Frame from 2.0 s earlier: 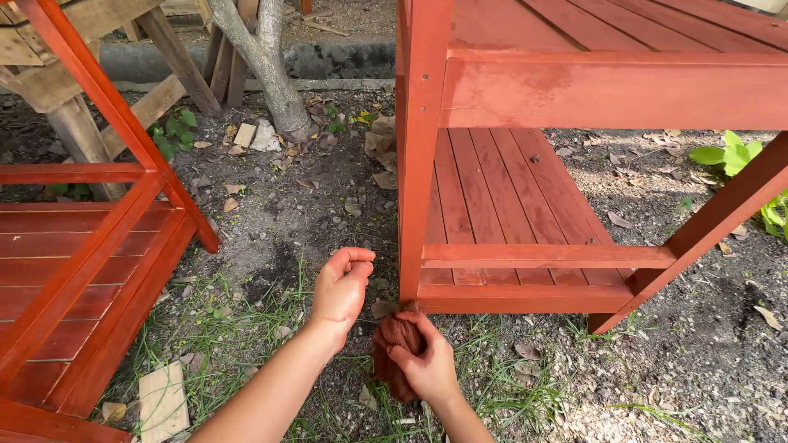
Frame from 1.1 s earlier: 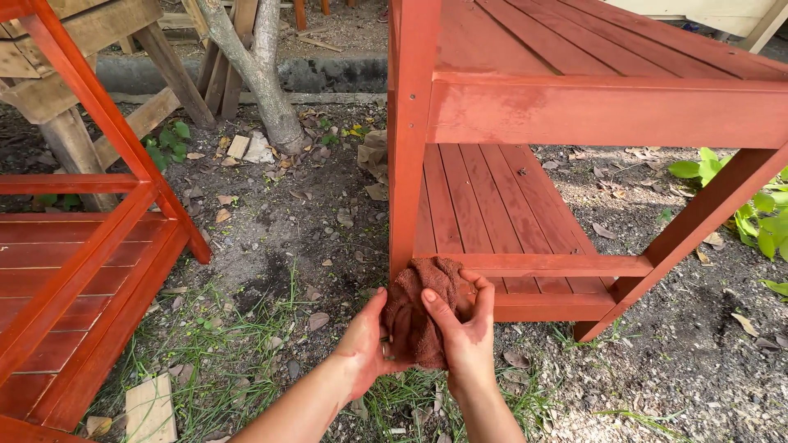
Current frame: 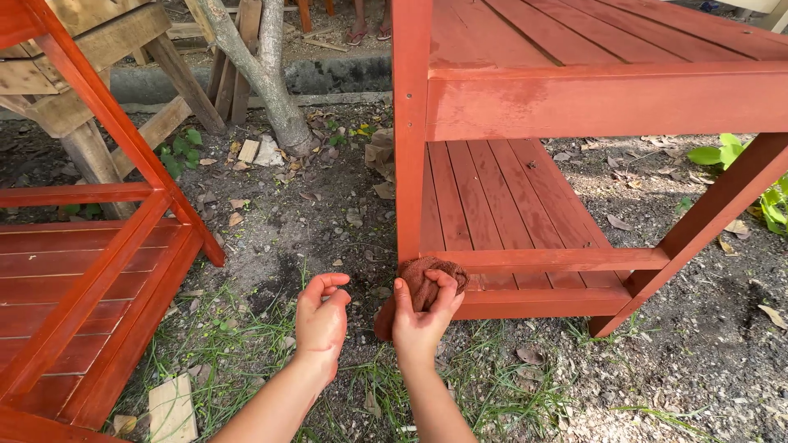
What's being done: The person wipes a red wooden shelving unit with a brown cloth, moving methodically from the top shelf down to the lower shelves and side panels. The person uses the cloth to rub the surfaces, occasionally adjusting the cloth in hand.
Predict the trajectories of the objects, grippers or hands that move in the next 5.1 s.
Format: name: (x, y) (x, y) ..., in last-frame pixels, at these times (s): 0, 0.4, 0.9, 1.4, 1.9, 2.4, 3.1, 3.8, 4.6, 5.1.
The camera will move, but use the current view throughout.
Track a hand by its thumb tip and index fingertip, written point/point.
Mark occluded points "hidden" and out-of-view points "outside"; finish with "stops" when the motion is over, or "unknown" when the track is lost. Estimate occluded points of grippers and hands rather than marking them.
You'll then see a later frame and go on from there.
brown cloth: (421, 287) (524, 281) (689, 285) (520, 270) (643, 251) (509, 266) (640, 239) (673, 212) (713, 165) (632, 251)
left hand: (348, 293)/(349, 275) (433, 297)/(440, 283) (477, 305)/(484, 292) (459, 282)/(465, 267) (442, 280)/(447, 265) (429, 275)/(431, 258) (469, 272)/(472, 258) (520, 293)/(524, 283) (501, 290)/(500, 287) (469, 298)/(469, 294)
right hand: (397, 274)/(428, 266) (502, 277)/(532, 263) (684, 255)/(740, 255) (505, 289)/(524, 251) (637, 280)/(627, 226) (503, 272)/(506, 220) (656, 280)/(627, 240) (667, 236)/(645, 219) (714, 197)/(676, 173) (640, 274)/(622, 228)

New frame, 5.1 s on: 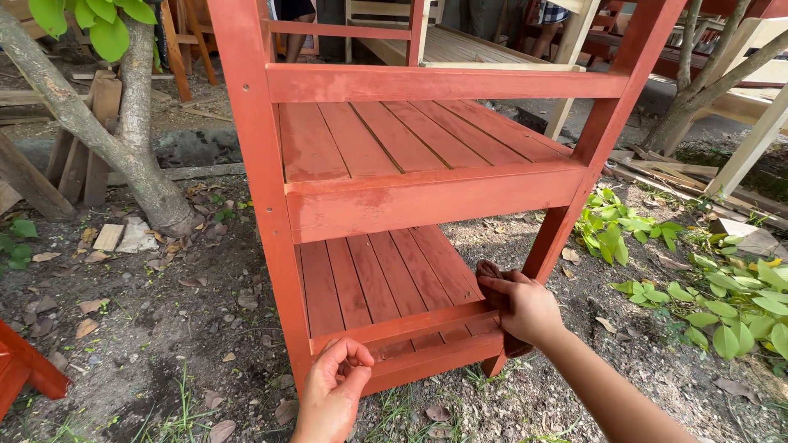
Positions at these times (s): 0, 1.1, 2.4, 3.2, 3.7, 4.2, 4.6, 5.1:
brown cloth: (497, 295) (500, 282) (560, 207) (490, 333) (489, 332) (480, 340) (522, 390) (464, 344)
left hand: (368, 370)/(367, 366) (402, 365)/(398, 362) (400, 362)/(399, 359) (408, 382)/(406, 377) (417, 395)/(411, 391) (402, 404)/(398, 398) (413, 399)/(410, 397) (409, 416)/(407, 407)
right hand: (506, 314)/(486, 277) (503, 316)/(484, 292) (565, 239)/(553, 210) (489, 353)/(477, 343) (495, 343)/(471, 318) (484, 348)/(466, 319) (519, 390)/(511, 353) (473, 363)/(460, 357)

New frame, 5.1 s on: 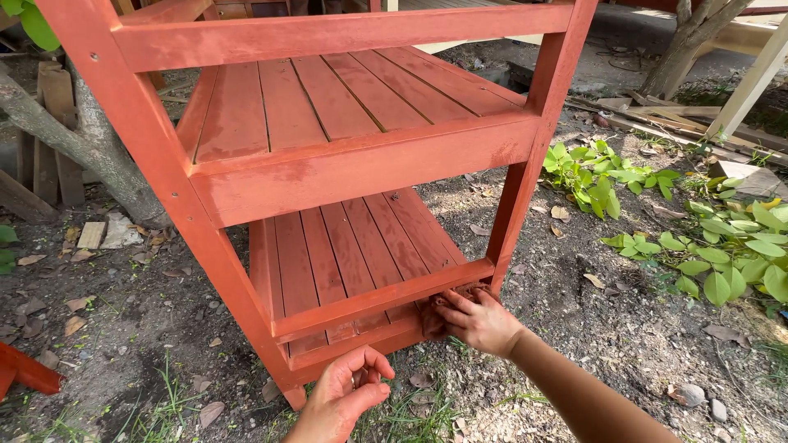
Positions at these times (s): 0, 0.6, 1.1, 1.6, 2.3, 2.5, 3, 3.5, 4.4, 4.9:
brown cloth: (443, 311) (340, 338) (451, 305) (560, 275) (549, 89) (515, 217) (528, 204) (505, 275) (474, 329) (482, 314)
left hand: (383, 387)/(382, 378) (341, 371)/(340, 365) (307, 344)/(298, 324) (374, 326)/(372, 309) (442, 267)/(441, 257) (433, 287)/(432, 278) (438, 308)/(437, 296) (439, 317)/(438, 305) (448, 316)/(445, 304) (429, 313)/(427, 303)
right hand: (453, 329)/(440, 324) (341, 381)/(324, 355) (474, 330)/(442, 309) (556, 284)/(563, 245) (547, 96)/(586, 77) (515, 215)/(543, 208) (521, 196)/(553, 188) (503, 270)/(534, 254) (483, 294)/(505, 287) (489, 288)/(515, 281)

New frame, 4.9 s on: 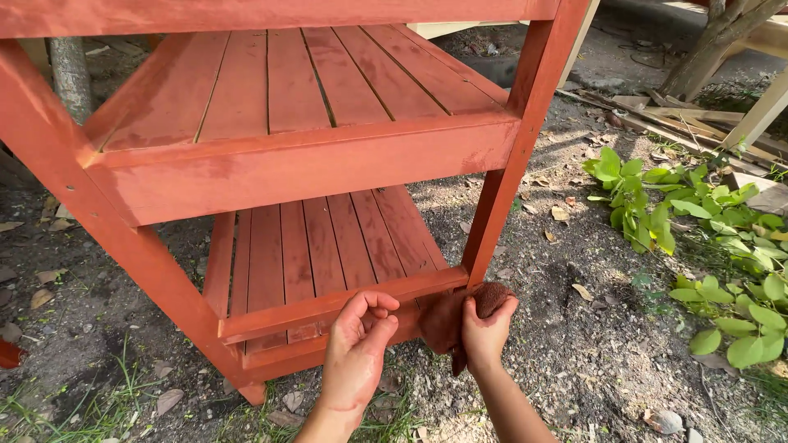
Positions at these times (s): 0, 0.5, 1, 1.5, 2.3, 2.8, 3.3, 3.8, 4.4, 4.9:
brown cloth: (458, 320) (456, 340) (492, 169) (289, 180) (503, 167) (139, 225) (542, 178) (472, 185) (548, 179) (270, 199)
left hand: (395, 320)/(393, 309) (371, 323)/(370, 310) (349, 291)/(348, 278) (146, 237)/(136, 217) (144, 255)/(138, 239) (72, 238)/(53, 222) (118, 239)/(107, 225) (122, 242)/(112, 226) (133, 248)/(121, 229) (69, 249)/(56, 231)
right hand: (468, 293)/(497, 288) (462, 306)/(484, 304) (503, 157)/(558, 138) (277, 220)/(294, 178) (482, 178)/(511, 151) (170, 249)/(131, 230) (542, 174)/(569, 151) (459, 192)/(483, 172) (560, 153)/(592, 141) (262, 231)/(270, 195)

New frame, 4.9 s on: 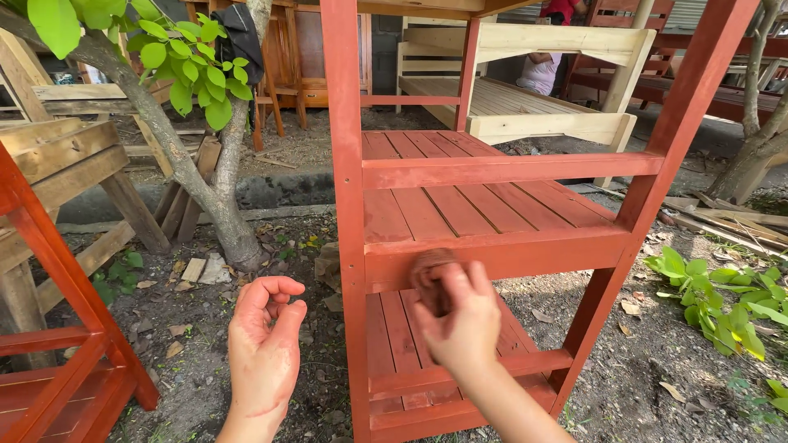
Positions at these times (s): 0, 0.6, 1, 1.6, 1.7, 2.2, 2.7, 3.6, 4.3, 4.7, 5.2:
brown cloth: (432, 279) (456, 297) (366, 293) (562, 274) (589, 272) (663, 302) (597, 249) (484, 271) (383, 284) (408, 280) (410, 267)
left hand: (303, 306)/(300, 292) (289, 293)/(283, 279) (310, 296)/(306, 282) (364, 302)/(362, 292) (368, 302)/(366, 290) (377, 308)/(376, 295) (360, 309)/(360, 298) (345, 296)/(342, 285) (320, 291)/(317, 279) (321, 285)/(319, 274) (324, 283)/(321, 273)
right hand: (422, 303)/(436, 276) (457, 316)/(453, 296) (372, 319)/(367, 291) (552, 283)/(570, 260) (581, 277)/(605, 254) (665, 279)/(679, 260) (605, 222)/(619, 207) (482, 244)/(486, 231) (382, 239)/(388, 233) (387, 250)/(394, 227) (406, 239)/(401, 223)

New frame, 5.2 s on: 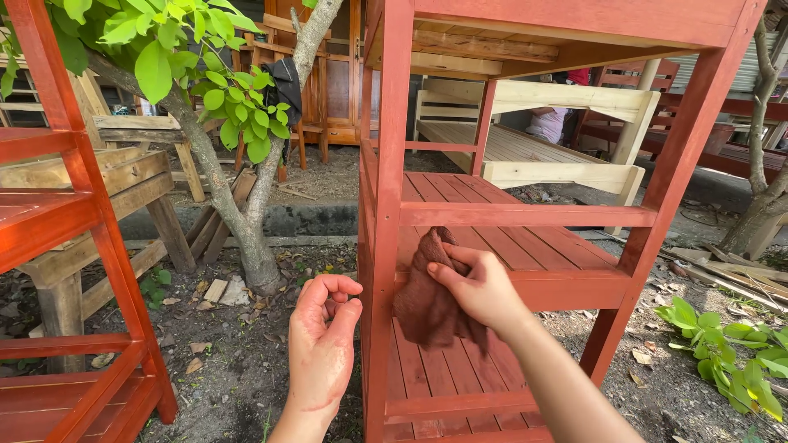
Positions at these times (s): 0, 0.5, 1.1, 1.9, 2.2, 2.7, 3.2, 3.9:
brown cloth: (432, 295) (433, 306) (465, 285) (621, 240) (416, 232) (593, 223) (428, 223) (531, 213)
left hand: (358, 304)/(357, 294) (362, 303)/(363, 294) (370, 304)/(369, 292) (378, 306)/(377, 296) (392, 307)/(391, 296) (378, 320)/(377, 311) (375, 318)/(373, 307) (406, 323)/(406, 313)
right hand: (431, 269)/(425, 256) (409, 294)/(426, 252) (468, 292)/(463, 239) (623, 228)/(650, 205) (420, 233)/(427, 197) (595, 186)/(610, 186) (409, 221)/(426, 194) (534, 244)/(521, 192)

